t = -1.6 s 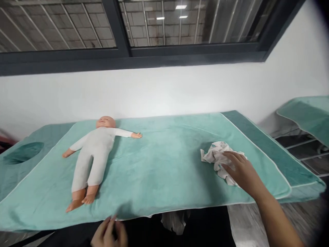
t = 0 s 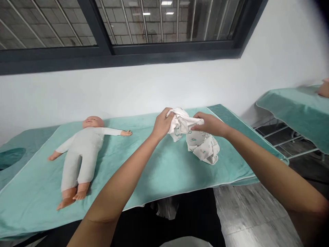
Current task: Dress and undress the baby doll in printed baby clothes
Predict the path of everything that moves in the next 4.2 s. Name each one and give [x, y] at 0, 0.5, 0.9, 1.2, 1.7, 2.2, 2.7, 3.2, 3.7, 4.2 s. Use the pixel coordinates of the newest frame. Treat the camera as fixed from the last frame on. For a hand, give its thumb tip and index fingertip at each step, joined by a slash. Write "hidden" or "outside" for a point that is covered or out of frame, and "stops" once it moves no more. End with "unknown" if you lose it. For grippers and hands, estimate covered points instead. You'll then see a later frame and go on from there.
printed baby shirt: [182, 122] [204, 129] [222, 91] [173, 114] [148, 139] [132, 136] [141, 138] [146, 124] [151, 152] [150, 146]
printed baby pants: [205, 148] [205, 148] [218, 143] [211, 145] stops
left hand: [173, 112]/[176, 112] [185, 116]/[188, 118] [210, 134]/[208, 131] [173, 125]/[175, 120] [135, 128]/[136, 127] [124, 126]/[123, 126] [126, 120]/[125, 121] [114, 118]/[124, 114] [126, 137]/[127, 137] [132, 132]/[129, 133]
right hand: [193, 128]/[196, 124] [218, 119]/[220, 120] [236, 64]/[238, 68] [165, 87]/[171, 89] [123, 125]/[126, 127] [146, 115]/[139, 114] [146, 115]/[145, 113] [161, 108]/[154, 108] [165, 127]/[173, 130] [159, 127]/[165, 126]

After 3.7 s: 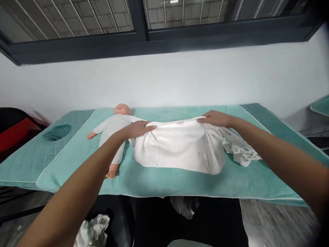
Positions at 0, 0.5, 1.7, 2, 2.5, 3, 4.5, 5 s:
printed baby shirt: [178, 145] [172, 139] [172, 134] [174, 136] [173, 137] [172, 137] [175, 139] [175, 139]
left hand: [156, 126]/[155, 126] [156, 122]/[152, 123] [178, 139]/[182, 139] [164, 134]/[166, 134] [153, 133]/[153, 129] [160, 142]/[161, 139] [108, 136]/[104, 136] [107, 136]/[111, 137]
right hand: [196, 120]/[204, 125] [184, 121]/[189, 120] [210, 118]/[212, 116] [198, 127]/[198, 122] [191, 130]/[191, 126] [181, 145]/[179, 135] [154, 126]/[153, 123] unknown

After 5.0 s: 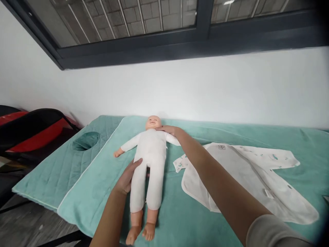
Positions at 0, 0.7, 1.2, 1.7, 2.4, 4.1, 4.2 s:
baby doll: [152, 150] [228, 154] [253, 173] [255, 167] [260, 171] [245, 167] [246, 168]
printed baby shirt: [239, 178] [239, 178] [239, 178] [213, 182] [213, 182] [215, 170] [216, 171]
left hand: [143, 160]/[145, 157] [232, 177]/[214, 158] [263, 197]/[246, 180] [201, 159]/[200, 156] [208, 163]/[201, 158] [221, 149]/[209, 139] [223, 147]/[211, 138]

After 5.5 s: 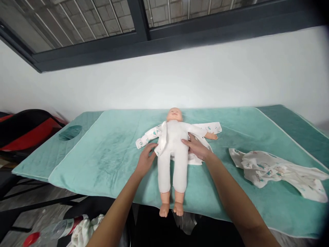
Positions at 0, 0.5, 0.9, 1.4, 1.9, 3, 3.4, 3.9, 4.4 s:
baby doll: [174, 139] [174, 140] [175, 135] [171, 139] [167, 139] [172, 140] [172, 140] [172, 140] [173, 136]
printed baby shirt: [162, 139] [162, 138] [161, 130] [189, 148] [193, 142] [174, 137] [166, 140] stops
left hand: [157, 151]/[159, 147] [164, 161]/[165, 162] [175, 136]/[177, 136] [192, 125]/[196, 123] [186, 124]/[190, 123] [167, 126]/[170, 125] [172, 149]/[174, 147] [163, 157]/[161, 151] [165, 146]/[160, 140]
right hand: [182, 140]/[182, 133] [181, 140]/[180, 132] [180, 139]/[180, 130] [188, 136]/[185, 133] [202, 127]/[204, 129] [190, 149]/[180, 143] [183, 156]/[187, 155] [243, 173]/[242, 167] [243, 163]/[245, 164]

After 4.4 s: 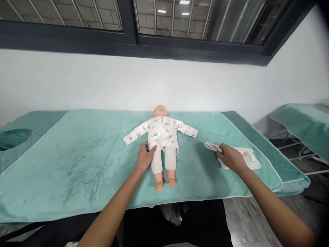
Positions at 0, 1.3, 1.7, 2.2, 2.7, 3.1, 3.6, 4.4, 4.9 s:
printed baby pants: [238, 156] [175, 141] [164, 147] [165, 149] [163, 155] [161, 157] [163, 178] [165, 194] [172, 177]
left hand: [156, 145]/[149, 140] [170, 132]/[166, 124] [161, 108]/[161, 115] [159, 114]/[163, 118] [169, 135]/[169, 130] [159, 134]/[162, 131] [169, 165]/[171, 158] [170, 181]/[170, 180] [176, 162]/[174, 159]
right hand: [217, 152]/[219, 153] [176, 115]/[170, 105] [168, 121]/[173, 118] [169, 128]/[165, 129] [170, 148]/[164, 143] [171, 149]/[160, 147] [173, 170]/[165, 167] [178, 180]/[177, 181] [182, 159]/[178, 158]

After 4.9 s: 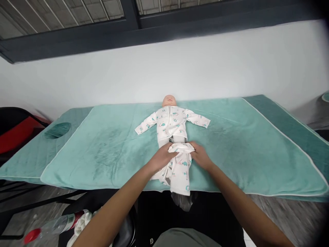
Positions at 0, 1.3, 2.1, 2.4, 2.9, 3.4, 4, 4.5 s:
printed baby pants: [177, 167] [162, 150] [164, 148] [164, 149] [166, 147] [167, 148] [166, 158] [163, 159]
left hand: [180, 152]/[179, 149] [155, 130]/[157, 132] [162, 138]/[161, 134] [158, 125]/[158, 126] [159, 125]/[159, 124] [161, 137]/[160, 133] [155, 153]/[155, 150] [177, 224]/[176, 217]
right hand: [188, 149]/[185, 148] [160, 137]/[161, 136] [163, 128]/[161, 131] [163, 144]/[162, 143] [163, 143]/[159, 141] [163, 136]/[159, 131] [159, 149]/[160, 148] [160, 144]/[154, 132]

